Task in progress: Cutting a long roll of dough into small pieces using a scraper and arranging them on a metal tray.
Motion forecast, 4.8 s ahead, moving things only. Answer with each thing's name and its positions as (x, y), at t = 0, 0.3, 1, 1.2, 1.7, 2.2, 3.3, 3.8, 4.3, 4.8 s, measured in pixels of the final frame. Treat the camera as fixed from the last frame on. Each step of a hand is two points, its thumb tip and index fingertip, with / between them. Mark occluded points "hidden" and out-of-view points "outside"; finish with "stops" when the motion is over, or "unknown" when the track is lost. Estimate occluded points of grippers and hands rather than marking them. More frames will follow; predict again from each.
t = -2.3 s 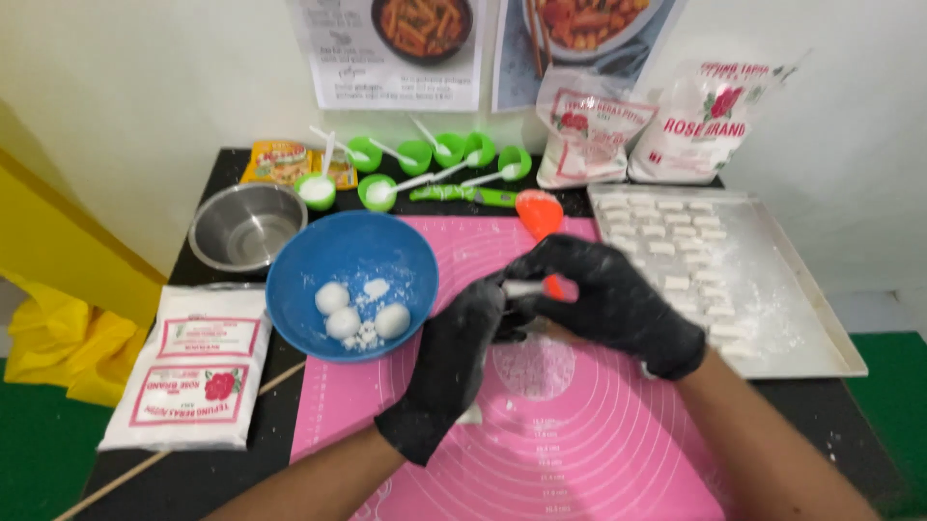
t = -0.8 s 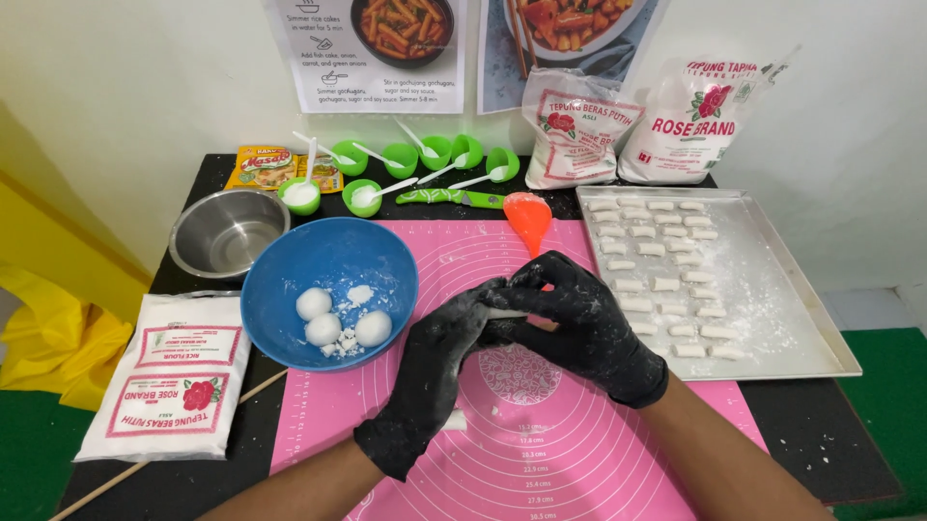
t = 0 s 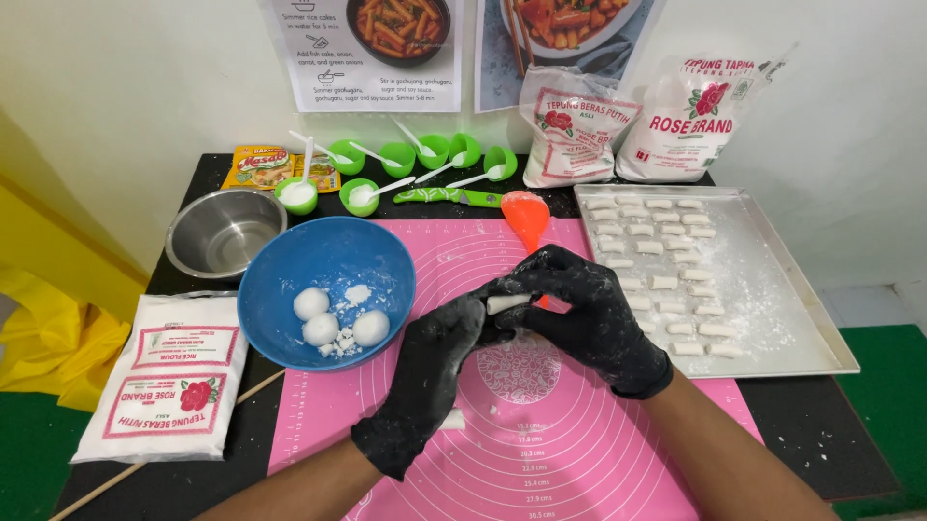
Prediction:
left hand: (483, 310)/(519, 293) (491, 318)/(513, 296) (488, 307)/(501, 281) (494, 314)/(488, 267) (493, 318)/(486, 267) (496, 314)/(497, 272) (487, 314)/(510, 303) (489, 310)/(515, 295) (486, 308)/(513, 293) (502, 319)/(505, 301)
right hand: (509, 311)/(506, 289) (509, 317)/(503, 290) (507, 316)/(504, 293) (495, 329)/(491, 291) (495, 333)/(492, 304) (498, 332)/(489, 304) (504, 319)/(494, 288) (504, 320)/(503, 281) (507, 320)/(508, 286) (515, 309)/(506, 294)

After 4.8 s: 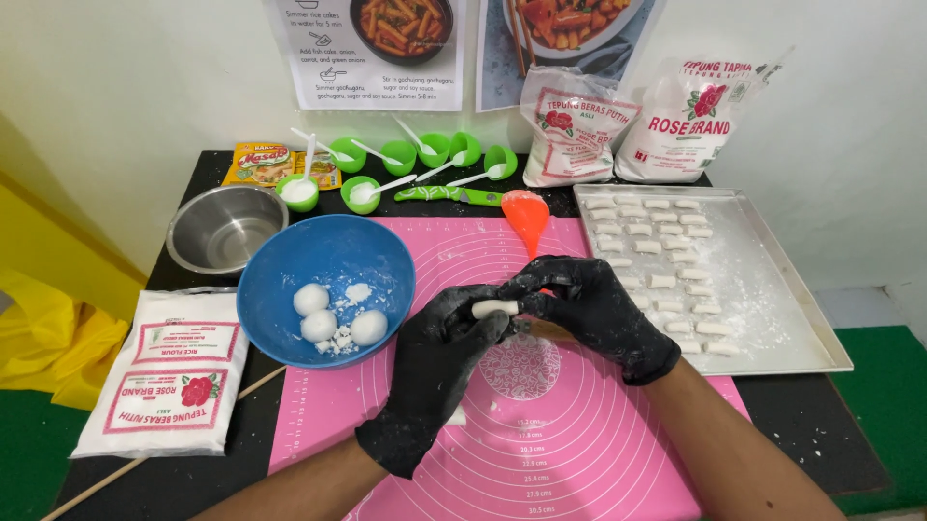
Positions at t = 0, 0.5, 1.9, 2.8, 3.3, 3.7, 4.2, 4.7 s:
small white dough cylinder: (495, 308) (493, 306) (508, 300) (504, 312) (505, 311) (505, 310) (515, 305) (516, 304)
left hand: (504, 315)/(507, 298) (502, 315)/(502, 295) (490, 306)/(509, 293) (495, 309)/(516, 303) (499, 314)/(516, 304) (494, 308)/(522, 303) (491, 314)/(514, 310) (487, 310)/(501, 324)
right hand: (516, 306)/(507, 291) (521, 298)/(506, 290) (505, 317)/(502, 287) (497, 323)/(494, 301) (498, 324)/(490, 297) (490, 339)/(487, 292) (506, 325)/(498, 297) (508, 316)/(500, 296)

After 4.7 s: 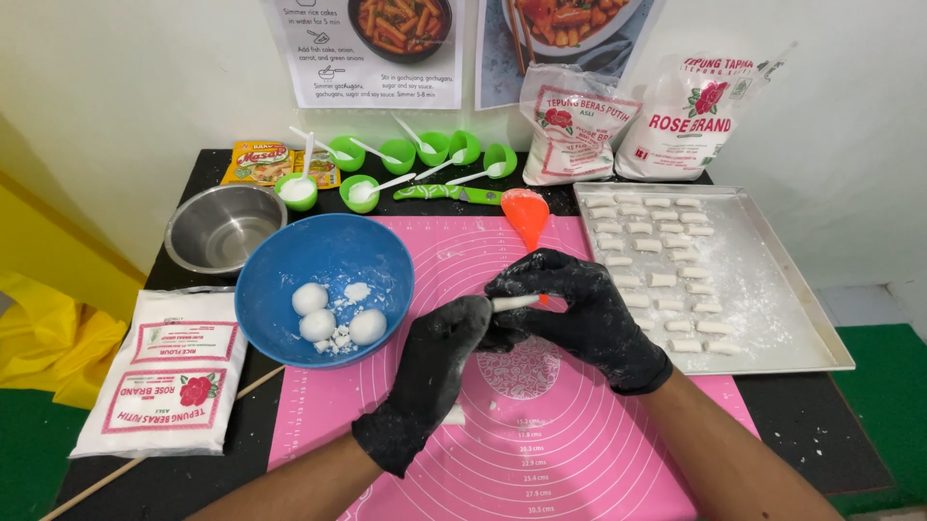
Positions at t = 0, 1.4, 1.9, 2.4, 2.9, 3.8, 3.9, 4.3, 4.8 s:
left hand: (485, 309)/(499, 323) (472, 298)/(523, 303) (487, 307)/(523, 308) (486, 307)/(522, 304) (476, 310)/(503, 327) (472, 306)/(515, 302) (481, 309)/(503, 326) (487, 306)/(521, 301) (473, 302)/(521, 299)

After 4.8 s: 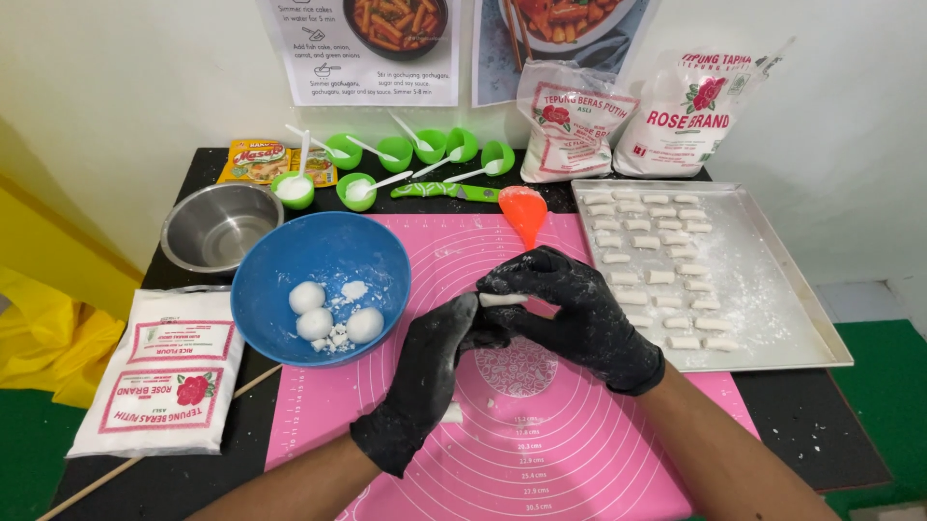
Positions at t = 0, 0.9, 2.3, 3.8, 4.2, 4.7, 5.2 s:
small white dough cylinder: (503, 298) (500, 305) (509, 306) (486, 306) (485, 305) (478, 302) (481, 312)
left hand: (471, 301)/(518, 298) (482, 309)/(504, 297) (475, 308)/(511, 314) (487, 306)/(508, 300) (487, 307)/(505, 300) (480, 303)/(498, 301) (494, 314)/(501, 315)
right hand: (497, 310)/(485, 290) (498, 314)/(490, 289) (498, 323)/(491, 296) (496, 318)/(494, 293) (497, 316)/(498, 294) (517, 296)/(502, 283) (508, 310)/(500, 293)

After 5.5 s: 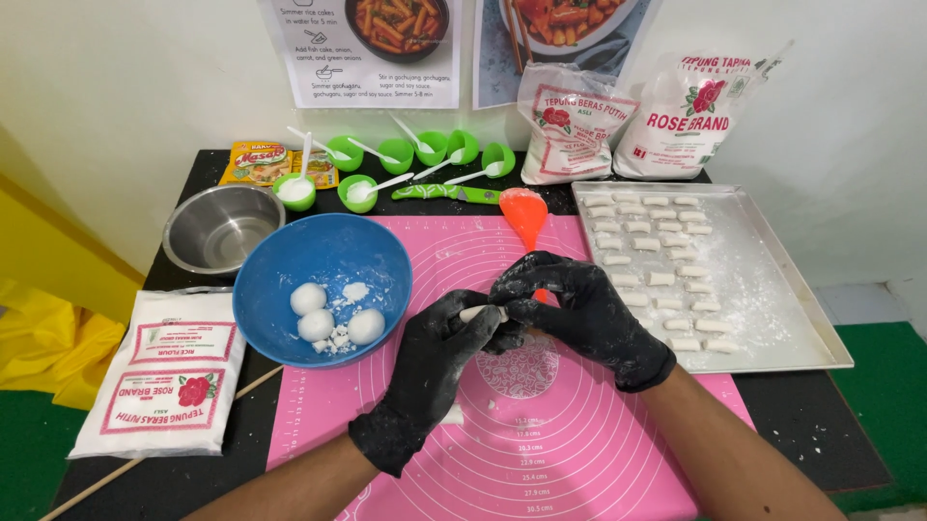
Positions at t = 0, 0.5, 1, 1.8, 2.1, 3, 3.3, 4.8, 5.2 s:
small white dough cylinder: (482, 313) (480, 310) (482, 308) (501, 309) stops
left hand: (495, 314)/(503, 317) (488, 311)/(496, 313) (492, 310)/(503, 312) (489, 309)/(507, 308) (492, 309)/(509, 306) (496, 313)/(512, 307) (484, 307)/(498, 315) (487, 306)/(511, 295) (485, 305)/(519, 302)
right hand: (510, 306)/(498, 293) (508, 308)/(497, 291) (509, 311)/(495, 289) (492, 323)/(490, 295) (491, 323)/(484, 294) (495, 324)/(489, 295) (491, 330)/(485, 286) (495, 320)/(487, 291) (494, 319)/(489, 294)

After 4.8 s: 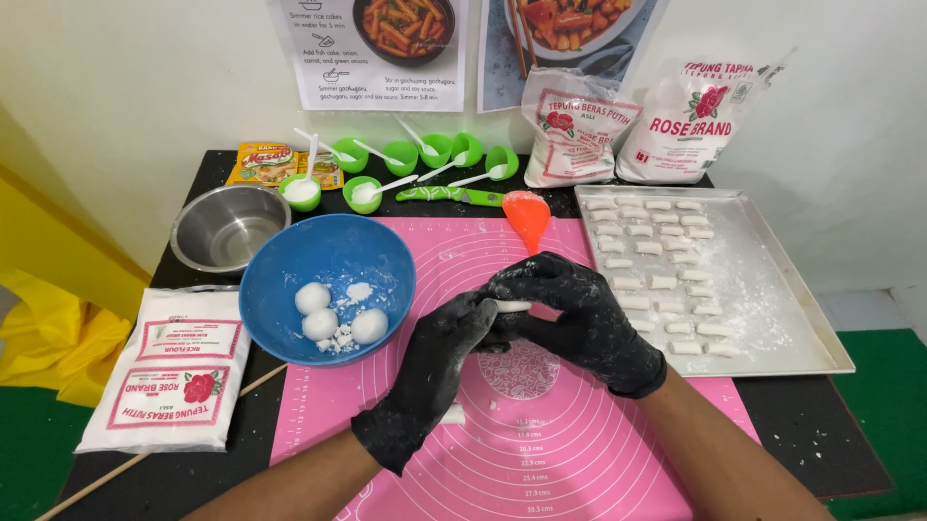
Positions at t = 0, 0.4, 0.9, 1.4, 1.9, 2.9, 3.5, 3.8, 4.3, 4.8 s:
left hand: (491, 307)/(515, 297) (490, 306)/(523, 304) (481, 305)/(501, 307) (484, 299)/(521, 298) (488, 302)/(514, 301) (497, 315)/(516, 301) stops
right hand: (499, 321)/(492, 292) (499, 320)/(493, 295) (504, 319)/(497, 297) (502, 317)/(495, 287) (497, 318)/(492, 291) (508, 324)/(498, 294) (517, 301)/(502, 291) (524, 306)/(503, 293) (517, 305)/(503, 292) (499, 326)/(485, 297)

